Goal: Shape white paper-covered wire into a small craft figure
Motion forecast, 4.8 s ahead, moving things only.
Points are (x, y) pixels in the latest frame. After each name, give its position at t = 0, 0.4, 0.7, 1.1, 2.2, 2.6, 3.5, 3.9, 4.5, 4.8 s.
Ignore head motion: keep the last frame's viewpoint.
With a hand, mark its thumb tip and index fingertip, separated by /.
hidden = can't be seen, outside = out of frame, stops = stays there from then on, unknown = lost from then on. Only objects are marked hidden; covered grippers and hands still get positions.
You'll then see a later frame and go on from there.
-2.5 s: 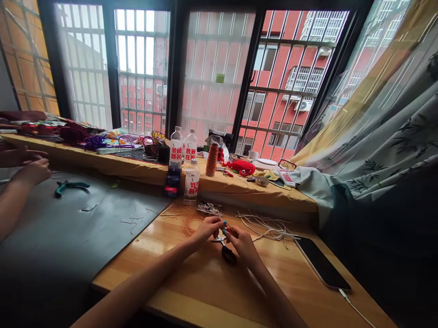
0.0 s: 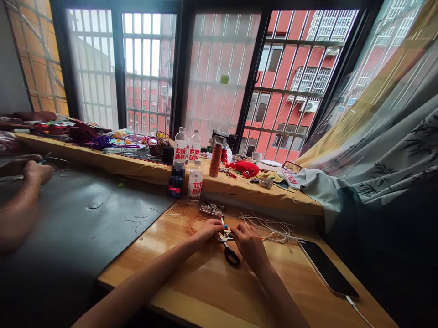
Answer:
small white wire craft figure: (223, 223) (221, 220) (222, 221) (222, 221) (220, 218) (219, 218) (224, 219) (225, 215) (230, 213) (229, 214)
right hand: (233, 232)/(231, 232) (234, 231)/(234, 232) (234, 231)/(233, 231) (233, 231)/(233, 233) (234, 232)/(232, 232) (234, 232)/(232, 232) (233, 233)/(232, 236) (234, 232)/(232, 235) (231, 230)/(232, 242) (230, 228)/(229, 238)

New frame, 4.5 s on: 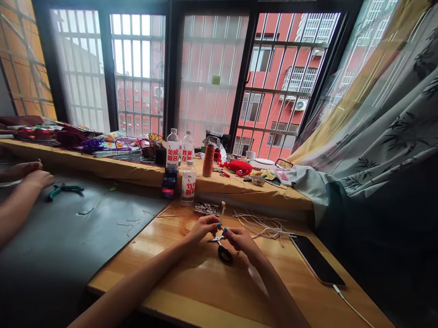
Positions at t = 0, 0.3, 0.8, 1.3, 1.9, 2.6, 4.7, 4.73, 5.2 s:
right hand: (224, 228)/(225, 240) (222, 227)/(222, 236) (231, 228)/(223, 224) (231, 228)/(225, 227) (227, 230)/(224, 231) (233, 229)/(226, 230) unknown

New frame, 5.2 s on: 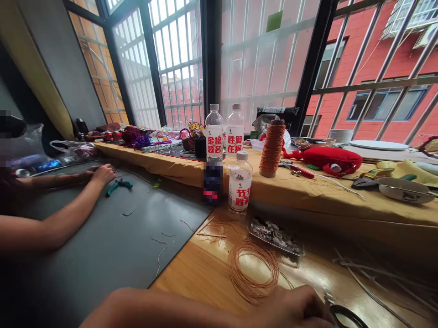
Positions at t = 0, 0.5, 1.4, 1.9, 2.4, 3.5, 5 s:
small white wire craft figure: hidden (323, 301) (347, 301) (351, 307) (357, 314) outside outside
left hand: outside/(334, 327) outside outside outside outside outside outside/(351, 309)

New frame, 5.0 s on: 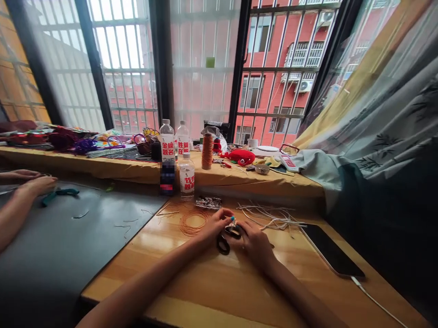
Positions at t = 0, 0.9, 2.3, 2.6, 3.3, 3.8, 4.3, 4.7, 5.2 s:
small white wire craft figure: (233, 223) (224, 217) (232, 231) (235, 229) (241, 243) stops
yellow tweezers: hidden hidden (243, 235) (245, 232) (280, 207) (255, 249) (258, 256) (250, 236) (261, 221)
left hand: (232, 219)/(232, 216) (227, 214)/(225, 219) (231, 227)/(236, 221) (233, 226)/(237, 221) (230, 226)/(236, 222) (236, 240)/(241, 237) (230, 229)/(237, 230) (229, 231)/(234, 231) (229, 231)/(233, 237)
right hand: (238, 227)/(233, 226) (303, 233)/(299, 234) (235, 233)/(238, 231) (236, 232)/(239, 224) (277, 214)/(270, 201) (252, 222)/(252, 235) (249, 225)/(250, 236) (260, 227)/(254, 223) (248, 219)/(246, 224)

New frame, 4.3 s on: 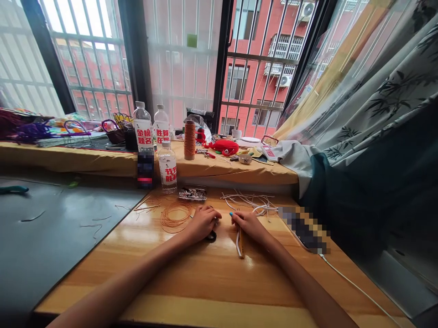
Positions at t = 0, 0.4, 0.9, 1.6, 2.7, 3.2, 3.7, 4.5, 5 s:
yellow tweezers: (241, 241) (234, 223) (244, 208) (239, 212) (236, 216) (237, 215) (234, 218) (240, 217) (239, 215)
left hand: (214, 219)/(222, 219) (214, 220)/(218, 220) (213, 220)/(218, 226) (213, 222)/(217, 228) (214, 223)/(216, 228) (214, 223)/(216, 227) (215, 223)/(219, 226) (217, 227)/(219, 229) (218, 226)/(221, 227)
right hand: (233, 213)/(233, 223) (243, 214)/(238, 211) (232, 207)/(230, 213) (223, 216)/(227, 221) (221, 220)/(226, 226) (222, 219)/(226, 224) (220, 222)/(223, 227) (224, 216)/(223, 218) (226, 215)/(223, 214)

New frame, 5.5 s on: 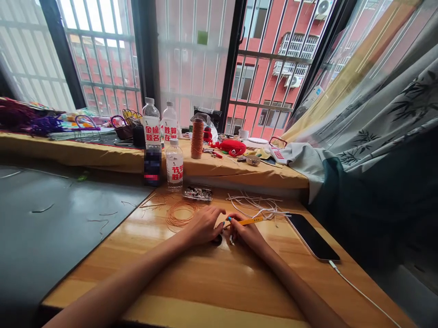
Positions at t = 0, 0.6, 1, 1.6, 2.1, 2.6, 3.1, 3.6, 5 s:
yellow tweezers: (247, 221) (246, 225) (247, 226) (251, 223) (255, 221) (257, 220) (264, 220) (266, 219) (262, 215)
left hand: (222, 222)/(225, 216) (214, 215)/(221, 201) (213, 215)/(212, 203) (210, 219)/(216, 205) (212, 218)/(220, 196) (214, 220)/(216, 190) (214, 221)/(219, 192) (214, 222)/(218, 192) (224, 229)/(228, 229)

